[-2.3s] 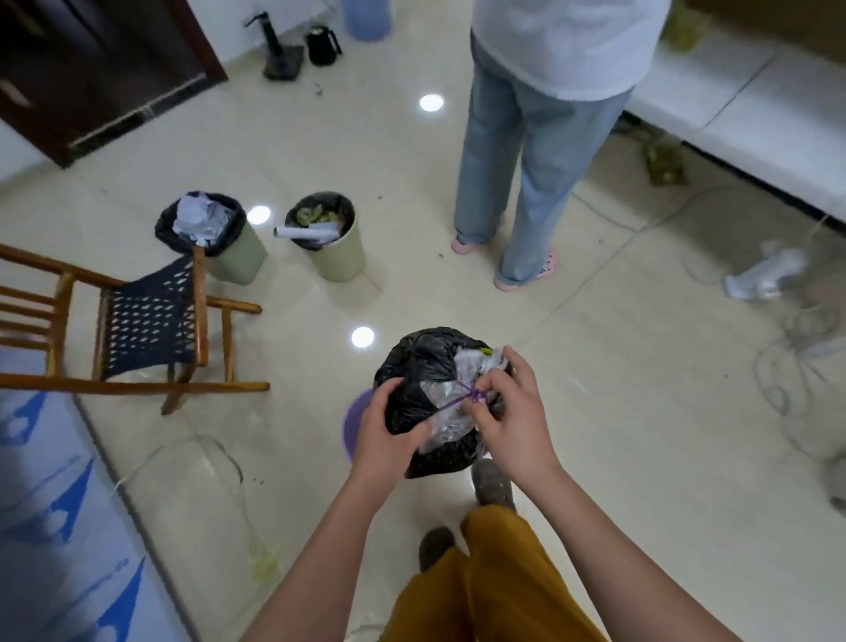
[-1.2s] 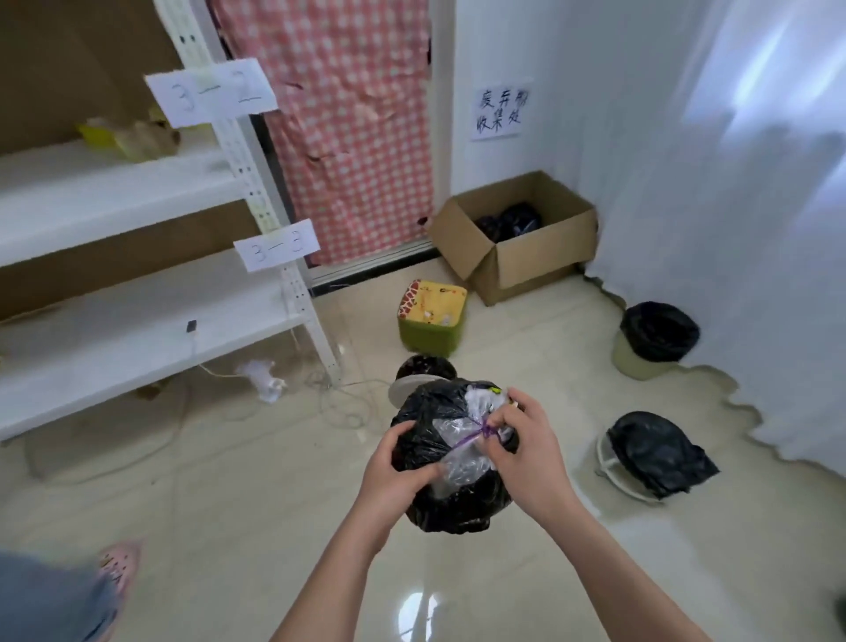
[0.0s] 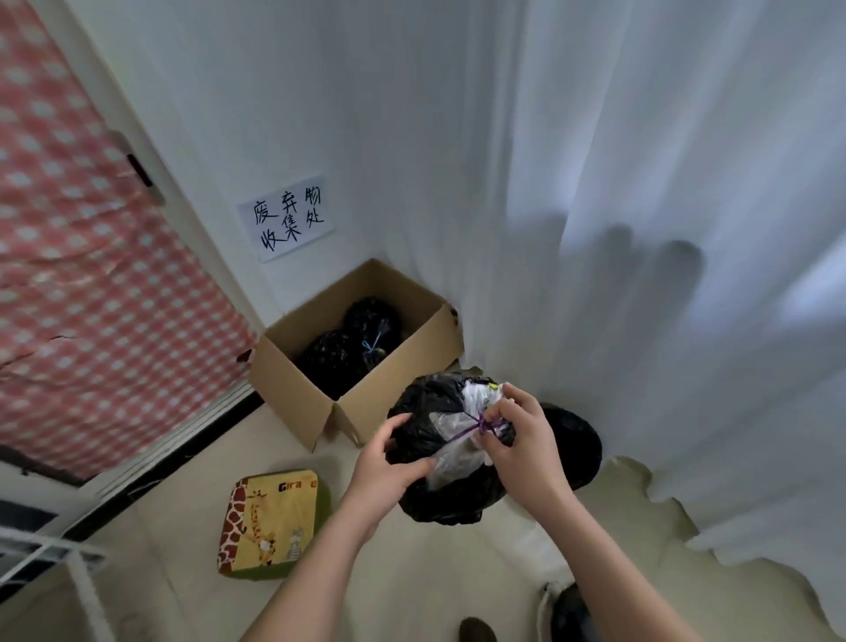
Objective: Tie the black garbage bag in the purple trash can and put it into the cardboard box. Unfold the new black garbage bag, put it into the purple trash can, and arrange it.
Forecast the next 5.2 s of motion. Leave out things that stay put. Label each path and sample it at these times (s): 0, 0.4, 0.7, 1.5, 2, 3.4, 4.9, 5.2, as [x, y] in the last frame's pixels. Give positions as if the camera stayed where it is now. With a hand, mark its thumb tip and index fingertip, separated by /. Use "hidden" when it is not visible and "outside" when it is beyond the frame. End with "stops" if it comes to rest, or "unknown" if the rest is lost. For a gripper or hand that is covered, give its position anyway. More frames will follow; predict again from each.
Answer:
tied full black garbage bag with purple drawstring: [449, 446] [400, 322] [363, 263] [322, 277] [333, 348] [353, 332] hidden hidden
left hand: [440, 456]/[415, 412] [400, 341]/[382, 314] [366, 289]/[352, 266] [327, 296]/[312, 286] [337, 363]/[324, 359] [378, 344]/[375, 318] [607, 606]/[642, 613] [596, 604]/[620, 628]
right hand: [479, 430]/[483, 430] [429, 322]/[429, 313] [391, 270]/[389, 260] [345, 291]/[344, 284] [348, 351]/[347, 347] [391, 344]/[412, 335] outside outside

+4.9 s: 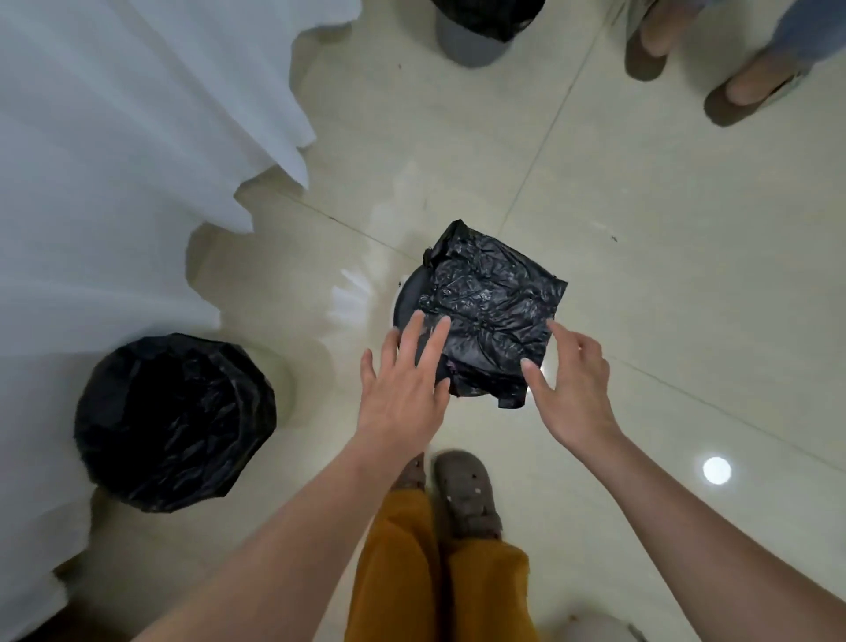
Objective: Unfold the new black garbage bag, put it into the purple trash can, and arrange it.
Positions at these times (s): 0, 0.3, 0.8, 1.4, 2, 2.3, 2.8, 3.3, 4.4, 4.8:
new empty black garbage bag: [489, 311] [489, 311] [494, 312] [569, 305] hidden hidden hidden hidden hidden hidden
left hand: [446, 372]/[440, 312] [434, 356]/[456, 319] [436, 365]/[446, 319] [452, 347]/[475, 297] unknown
right hand: [528, 358]/[550, 318] [494, 353]/[509, 324] [505, 366]/[516, 343] [590, 379]/[583, 329] unknown

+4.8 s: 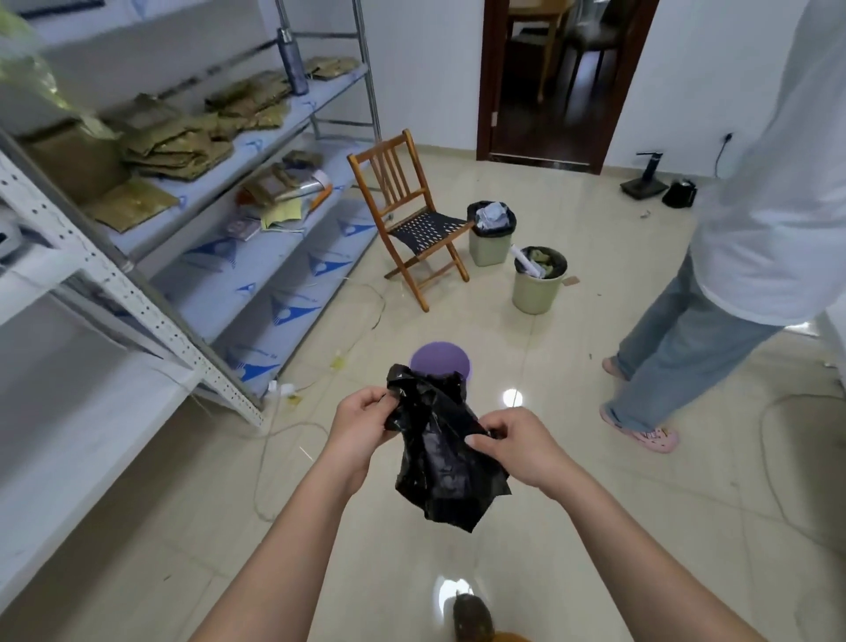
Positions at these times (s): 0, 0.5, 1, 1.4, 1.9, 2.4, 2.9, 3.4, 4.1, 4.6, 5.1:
new empty black garbage bag: [443, 447] [442, 328] [445, 214] [432, 187] [454, 188] [465, 203] [465, 187] [442, 195] [466, 205] [464, 199] [449, 208]
left hand: [397, 394]/[402, 402] [375, 284]/[374, 284] [441, 222]/[441, 222] [419, 183]/[387, 163] [450, 178]/[453, 164] [439, 162]/[445, 163] [438, 160]/[439, 162] [429, 170]/[435, 171] [453, 177]/[461, 171] [416, 192]/[417, 193] [377, 198]/[379, 195]
right hand: [469, 438]/[479, 455] [475, 290]/[473, 296] [455, 183]/[445, 187] [466, 185]/[467, 170] [460, 167]/[456, 155] [466, 181]/[466, 163] [465, 163]/[462, 163] [480, 158]/[491, 144] [469, 189]/[471, 170] [500, 193]/[503, 179] [517, 193]/[517, 206]

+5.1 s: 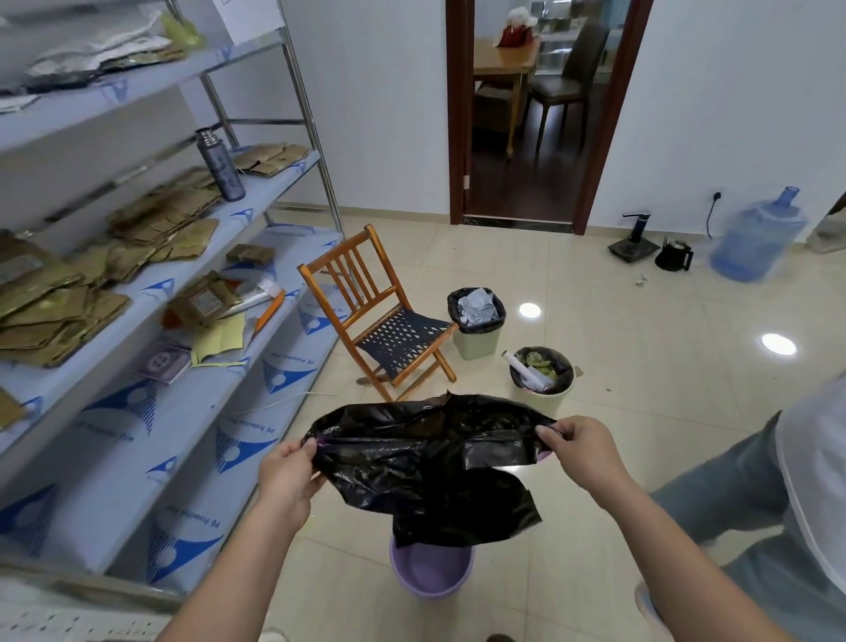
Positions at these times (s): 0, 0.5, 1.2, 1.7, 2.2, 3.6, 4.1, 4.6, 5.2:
new empty black garbage bag: [434, 463] [448, 462] [424, 492] [410, 522] [419, 511] [431, 536] [433, 533] [432, 525] [430, 543]
purple trash can: [432, 564] [432, 564] [432, 564] [432, 564] [432, 564] [432, 564] [432, 564] [432, 565] [429, 589]
left hand: [315, 444]/[318, 442] [372, 471]/[379, 438] [361, 474]/[363, 469] [361, 507]/[364, 506] [378, 500]/[379, 499] [394, 539]/[390, 522] [417, 545]/[421, 533] [410, 520]/[411, 498] [407, 533]/[406, 510]
right hand: [540, 429]/[544, 456] [520, 440]/[513, 407] [487, 475]/[485, 471] [456, 523]/[455, 519] [455, 514]/[452, 508] [472, 556]/[473, 537] [461, 533]/[460, 516] [451, 525]/[459, 503] [447, 536]/[460, 514]

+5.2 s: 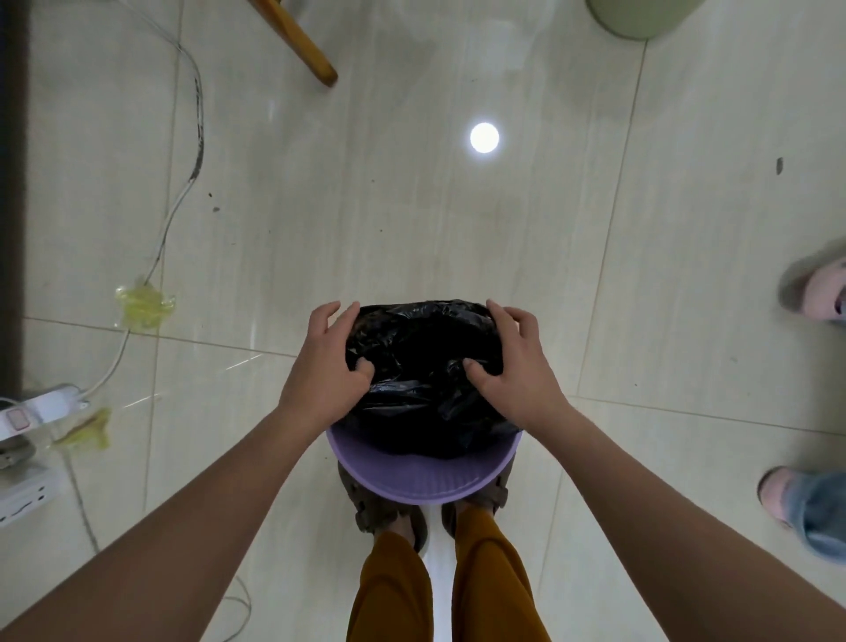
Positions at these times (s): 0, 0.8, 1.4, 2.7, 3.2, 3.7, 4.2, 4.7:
new empty black garbage bag: [423, 375] [417, 324] [415, 333] [414, 332] [410, 332] [407, 328] [406, 336] [401, 330]
purple trash can: [423, 417] [418, 362] [415, 366] [415, 344] [411, 336] stops
left hand: [364, 358]/[352, 302] [355, 389]/[316, 331] [338, 409]/[329, 393] [374, 397]/[342, 364] [373, 423]/[361, 381] [345, 350]/[321, 290] [365, 332]/[344, 252] [391, 374]/[395, 319]
right hand: [466, 357]/[491, 299] [497, 383]/[514, 335] [516, 383]/[504, 375] [470, 377]/[502, 340] [473, 400]/[506, 339] [474, 354]/[499, 272] [458, 335]/[488, 253] [430, 364]/[450, 299]

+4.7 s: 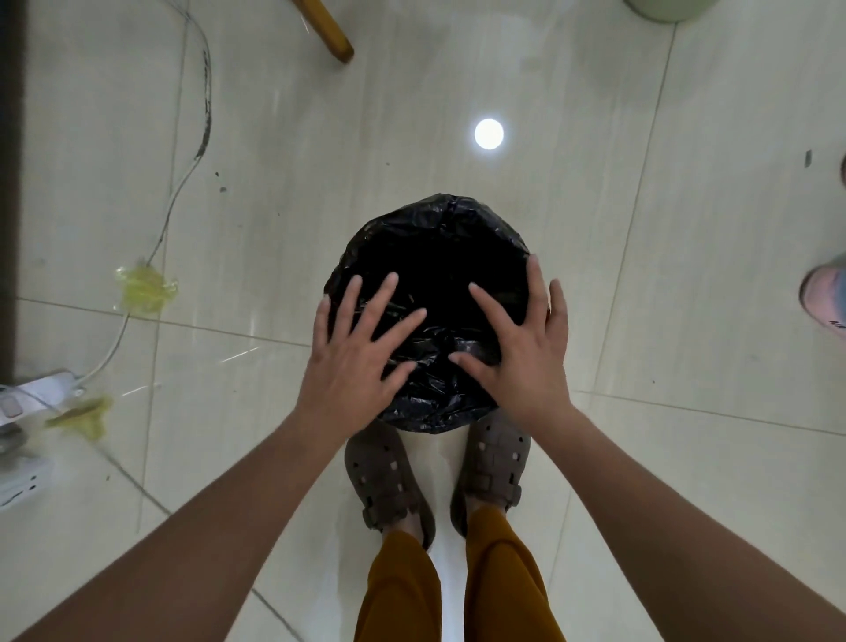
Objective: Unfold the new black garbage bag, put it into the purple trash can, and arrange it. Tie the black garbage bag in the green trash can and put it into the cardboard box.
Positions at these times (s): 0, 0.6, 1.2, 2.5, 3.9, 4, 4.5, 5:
new empty black garbage bag: [430, 312] [430, 318] [433, 324] outside hidden hidden hidden hidden
left hand: [411, 362]/[417, 304] [392, 364]/[385, 305] [389, 373]/[359, 283] outside outside outside outside outside
right hand: [453, 353]/[476, 283] [465, 349]/[482, 313] [484, 357]/[523, 284] outside outside outside outside outside

